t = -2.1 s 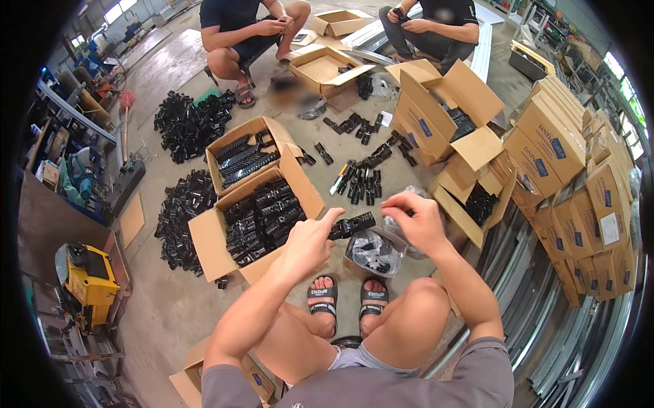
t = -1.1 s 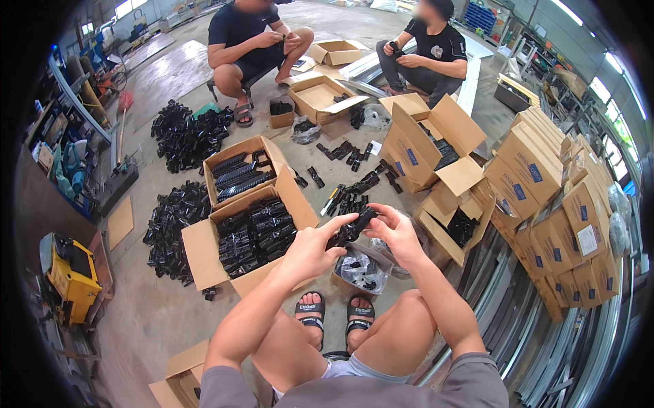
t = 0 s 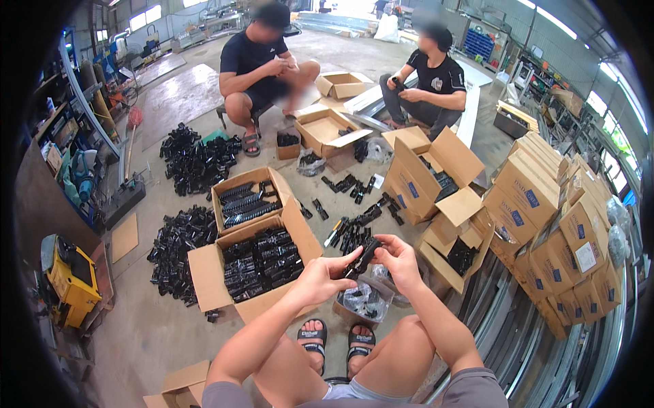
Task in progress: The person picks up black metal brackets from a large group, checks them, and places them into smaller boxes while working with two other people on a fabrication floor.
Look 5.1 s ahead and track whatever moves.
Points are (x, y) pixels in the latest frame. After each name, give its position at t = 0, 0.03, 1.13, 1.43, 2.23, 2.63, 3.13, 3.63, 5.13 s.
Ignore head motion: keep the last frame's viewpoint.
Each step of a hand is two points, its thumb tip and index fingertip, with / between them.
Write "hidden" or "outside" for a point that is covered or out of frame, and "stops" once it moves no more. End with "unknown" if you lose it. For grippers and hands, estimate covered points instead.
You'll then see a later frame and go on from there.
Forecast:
black metal bracket: (362, 259) (360, 258) (340, 251) (339, 253) (341, 247) (345, 238) (350, 240) stops
left hand: (354, 286)/(359, 246) (354, 285)/(357, 245) (339, 275)/(335, 241) (339, 276)/(337, 241) (341, 275)/(338, 238) (345, 265)/(334, 224) (350, 269)/(341, 229) stops
right hand: (377, 247)/(374, 237) (378, 246)/(374, 237) (374, 321)/(376, 322) (375, 320)/(377, 321) (381, 287)/(381, 287) (363, 239)/(363, 229) (366, 237)/(366, 230) (367, 240)/(368, 232) (367, 242)/(368, 235)

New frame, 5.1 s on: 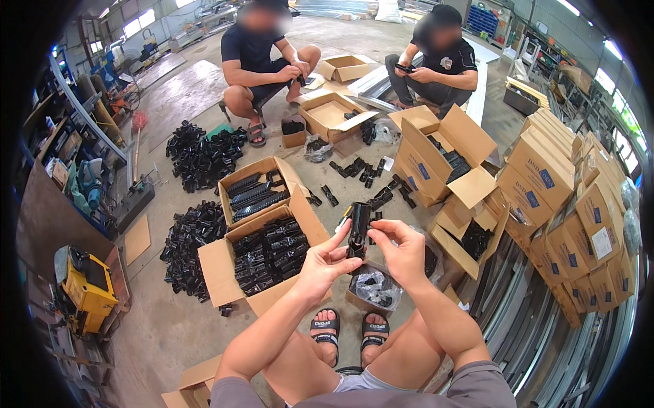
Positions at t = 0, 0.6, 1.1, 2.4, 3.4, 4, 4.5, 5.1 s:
black metal bracket: (373, 230) (373, 230) (373, 230) (373, 230) (369, 232) (366, 234) (375, 238) (356, 242)
left hand: (359, 263)/(348, 221) (363, 267)/(353, 222) (365, 267)/(356, 222) (240, 284)/(236, 257) (346, 333)/(356, 304) (339, 322)/(348, 301) (332, 299)/(327, 269) (353, 238)/(351, 229)
right hand: (372, 232)/(373, 223) (375, 227)/(375, 233) (380, 233)/(380, 232) (378, 236)/(377, 219) (367, 236)/(378, 235) (364, 239)/(376, 237) (365, 233)/(369, 228) (364, 256)/(379, 239)

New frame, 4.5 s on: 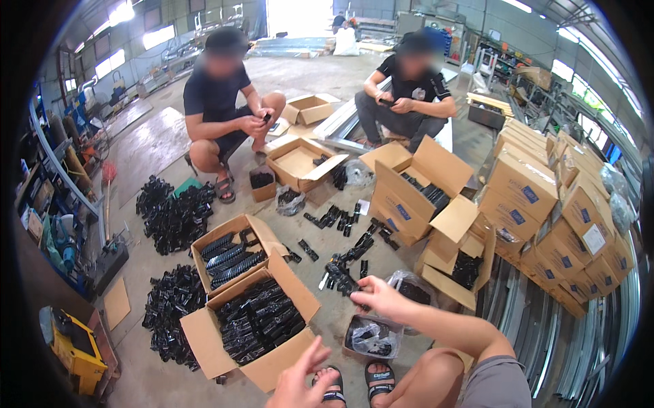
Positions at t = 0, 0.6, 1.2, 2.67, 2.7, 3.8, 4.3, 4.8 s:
black metal bracket: (364, 298) (346, 312) (348, 313) (344, 321) (345, 321) (364, 326) (363, 329) (352, 322)
left hand: (333, 373)/(321, 344) (343, 309)/(338, 297) (346, 327)/(342, 305) (343, 345)/(344, 313) (343, 346)/(344, 313) (361, 354)/(360, 332) (366, 356)/(364, 336) (355, 353)/(351, 332)
right hand: (352, 295)/(355, 286) (358, 326)/(371, 305) (351, 315)/(347, 303) (343, 308)/(347, 306) (343, 308)/(347, 306) (367, 313)/(368, 296) (369, 318)/(366, 302) (403, 291)/(402, 291)

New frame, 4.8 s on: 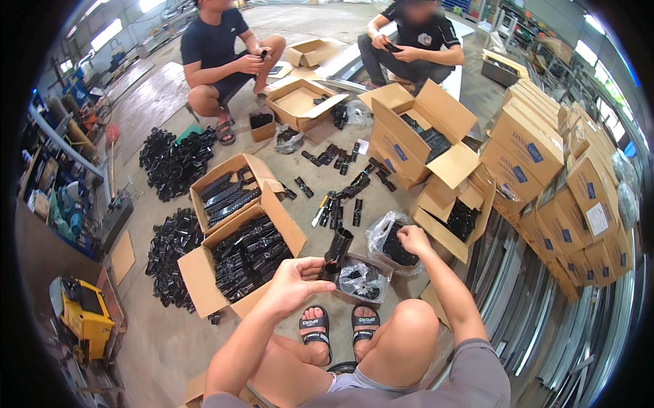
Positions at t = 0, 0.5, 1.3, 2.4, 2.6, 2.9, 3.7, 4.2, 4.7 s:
black metal bracket: (335, 255) (317, 263) (333, 258) (341, 255) (346, 253) (350, 253) (349, 250) (344, 248) (345, 258)
left hand: (336, 289)/(335, 266) (314, 284)/(311, 268) (316, 272)/(323, 248) (325, 277)/(340, 239) (337, 275)/(350, 238) (339, 280)/(349, 238) (330, 280)/(339, 239) (334, 283)/(335, 237) (347, 288)/(347, 238)
right hand: (399, 233)/(399, 233) (392, 241)/(394, 239) (388, 220)/(388, 214) (358, 245)/(359, 231) (373, 233)/(364, 220) (372, 237)/(365, 220) (368, 235)/(361, 219) (359, 230)/(352, 219) (362, 231)/(361, 220)

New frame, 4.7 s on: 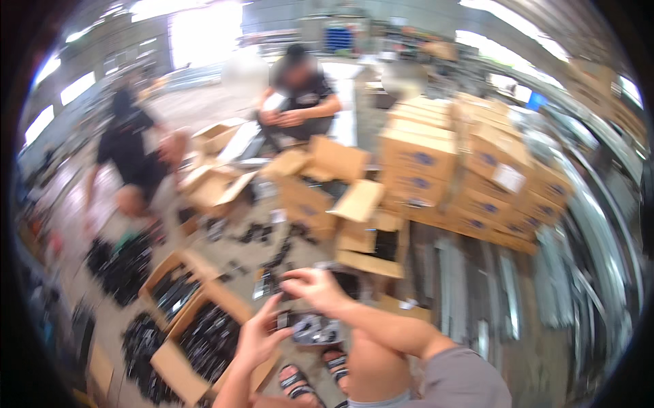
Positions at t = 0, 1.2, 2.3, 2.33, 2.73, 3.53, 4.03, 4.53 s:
black metal bracket: (282, 311) (284, 303) (253, 304) (254, 305) (257, 302) (263, 303) (253, 293) (254, 293)
left hand: (293, 334)/(277, 295) (290, 329)/(276, 297) (261, 325)/(242, 299) (260, 326)/(241, 301) (265, 323)/(246, 297) (271, 323)/(254, 297) (263, 313)/(242, 288) (266, 316)/(243, 288)
right hand: (285, 285)/(285, 277) (283, 286)/(277, 277) (325, 341)/(327, 337) (323, 342)/(325, 340) (340, 342)/(340, 344) (334, 342)/(334, 342) (292, 282)/(290, 278) (262, 281)/(259, 273)

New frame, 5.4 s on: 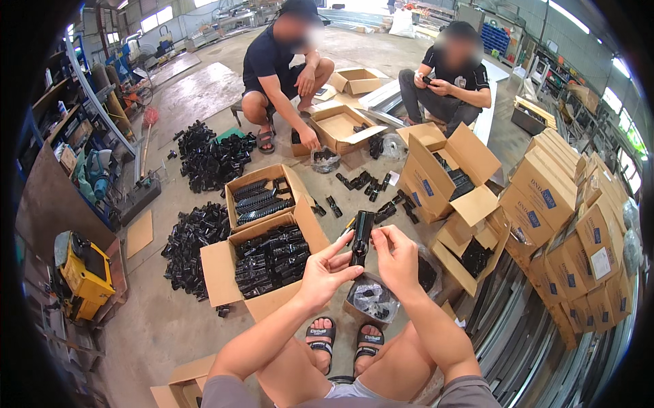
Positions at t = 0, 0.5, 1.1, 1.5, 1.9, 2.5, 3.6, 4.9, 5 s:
black metal bracket: (361, 241) (362, 243) (363, 247) (362, 249) (361, 258) (338, 250) (355, 268) stops
left hand: (361, 271)/(351, 232) (361, 274)/(351, 234) (361, 279)/(354, 238) (356, 277)/(355, 239) (342, 272)/(361, 249) (342, 251)/(348, 246) (354, 289)/(355, 260) (340, 286)/(338, 267) (339, 286)/(337, 268)
right hand: (375, 232)/(377, 236) (378, 240)/(377, 242) (376, 245)/(379, 243) (383, 237)/(377, 244) (374, 248)/(375, 249) (346, 285)/(349, 266) (364, 259)/(364, 248) (419, 257)/(419, 261) (418, 274)/(420, 275)

